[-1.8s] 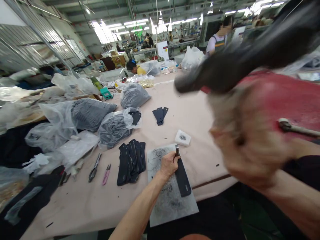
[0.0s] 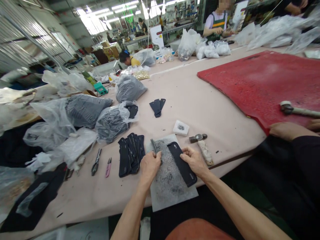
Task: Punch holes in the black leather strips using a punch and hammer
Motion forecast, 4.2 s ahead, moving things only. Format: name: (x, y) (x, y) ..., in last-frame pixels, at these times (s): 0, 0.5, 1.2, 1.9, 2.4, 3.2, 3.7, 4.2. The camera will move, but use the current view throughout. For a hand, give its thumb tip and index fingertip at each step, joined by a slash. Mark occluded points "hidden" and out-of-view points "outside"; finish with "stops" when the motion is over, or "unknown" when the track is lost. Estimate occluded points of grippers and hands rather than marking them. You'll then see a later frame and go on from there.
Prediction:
black leather strip: (182, 164) (177, 174) (178, 180) (186, 171) (180, 167) (177, 152) (185, 151) (184, 158)
left hand: (159, 151)/(157, 158) (170, 150)/(169, 150) (178, 160)/(180, 157) (135, 187)/(135, 192) (120, 232)/(123, 231) (175, 155)/(175, 159) (176, 162)/(180, 158) (180, 169)/(184, 165)
right hand: (181, 155)/(181, 154) (177, 162)/(176, 156) (181, 168)/(181, 159) (183, 156)/(186, 156) (178, 153)/(183, 154) (181, 152)/(180, 151) (181, 154)/(182, 151) (180, 156)/(176, 152)

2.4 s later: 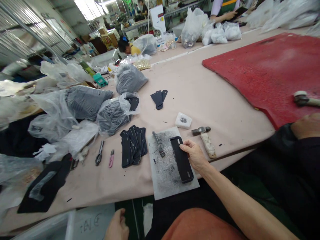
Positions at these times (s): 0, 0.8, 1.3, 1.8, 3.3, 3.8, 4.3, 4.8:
black leather strip: (182, 159) (179, 145) (186, 143) (186, 151) (179, 143) (178, 142) (178, 142) (172, 142)
left hand: (124, 216)/(127, 216) (176, 148)/(176, 152) (177, 155)/(181, 151) (182, 162)/(185, 158) (179, 153)/(180, 147) (183, 157)/(180, 144) (173, 151)/(172, 144) (154, 163)/(149, 154)
right hand: (180, 146)/(185, 147) (183, 145)/(182, 144) (183, 147)/(183, 144) (181, 149)/(178, 145) (185, 147)/(181, 142) (187, 151)/(183, 146) (187, 153)/(183, 148) (181, 151)/(178, 147)

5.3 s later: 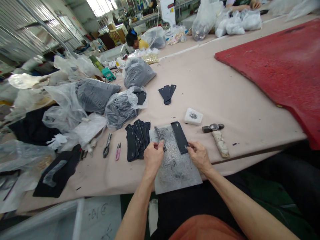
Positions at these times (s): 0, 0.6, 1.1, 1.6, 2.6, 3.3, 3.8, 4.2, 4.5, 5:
ball-peen hammer with wrapped handle: (218, 138) (218, 138) (218, 138) (218, 138) (218, 138) (218, 138) (217, 136) (221, 137) (266, 103) hidden
metal hole punch: (159, 138) (170, 137) (184, 140) (188, 139) (191, 142) (191, 140) (187, 144) stops
left hand: (161, 143)/(160, 147) (172, 144)/(168, 143) (181, 145)/(183, 142) (182, 146)/(184, 145) (184, 147)/(185, 144) (184, 146)/(187, 144) (184, 148)/(186, 147) stops
right hand: (189, 147)/(186, 143) (188, 147)/(186, 143) (189, 147)/(186, 142) (189, 151)/(186, 141) (189, 151)/(186, 142) (202, 145)/(199, 138) (214, 141)/(216, 135) (217, 139)/(218, 134) (243, 132)/(252, 89) unknown

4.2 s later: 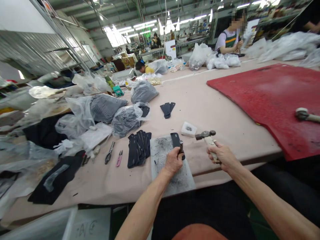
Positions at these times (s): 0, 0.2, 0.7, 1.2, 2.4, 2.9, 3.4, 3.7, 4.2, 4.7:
ball-peen hammer with wrapped handle: (210, 144) (222, 115) (260, 78) (225, 102) (206, 147) stops
metal hole punch: (182, 147) (181, 147) (181, 148) (181, 149) (160, 147) (161, 148) (162, 153) stops
black leather strip: (177, 143) (177, 143) (177, 143) (177, 143) (177, 147) (179, 150) (181, 148) (181, 145) (184, 144) (192, 147)
left hand: (181, 154)/(182, 155) (181, 154)/(181, 155) (181, 154)/(181, 155) (181, 154)/(181, 155) (170, 147)/(169, 149) (172, 155)/(171, 158) (177, 160)/(180, 159) (179, 161)/(182, 159) (158, 160)/(158, 163) (130, 218)/(136, 215)
right hand: (207, 146)/(208, 142) (213, 131)/(216, 108) (224, 126)/(248, 77) (208, 135)/(200, 111) (187, 155)/(186, 155) (186, 157)/(188, 159) (184, 161)/(184, 155) (182, 163)/(181, 154) (186, 157)/(185, 151) (184, 156)/(185, 154)

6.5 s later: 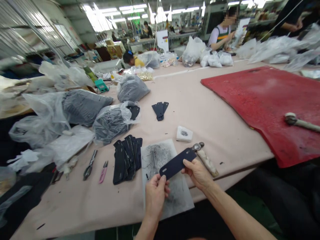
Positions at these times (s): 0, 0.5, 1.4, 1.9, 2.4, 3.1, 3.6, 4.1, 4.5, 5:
black leather strip: (178, 164) (162, 125) (160, 111) stops
black leather strip: (118, 163) (118, 163) hidden hidden (116, 151) (119, 171) (126, 173) (134, 174) (164, 172) (183, 170)
left hand: (167, 175)/(167, 179) (159, 155)/(161, 160) unknown
right hand: (184, 161)/(183, 161) (156, 126)/(159, 127) (165, 155)/(163, 155) outside (192, 172)/(187, 172) (138, 182)/(129, 178) unknown

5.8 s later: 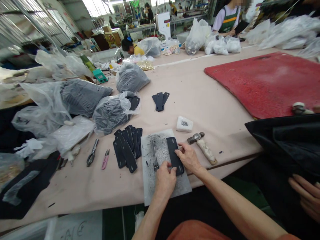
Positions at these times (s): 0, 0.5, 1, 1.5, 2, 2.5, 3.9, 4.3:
metal hole punch: (155, 155) (155, 155) (155, 155) (155, 155) (155, 156) (152, 153) (162, 135) (164, 136)
left hand: (174, 168)/(173, 167) (172, 160)/(175, 150) (172, 158)/(174, 145) (170, 155)/(173, 144) (159, 156)/(153, 163) (158, 156)/(155, 157) (169, 138)/(170, 137) (171, 139)/(172, 137)

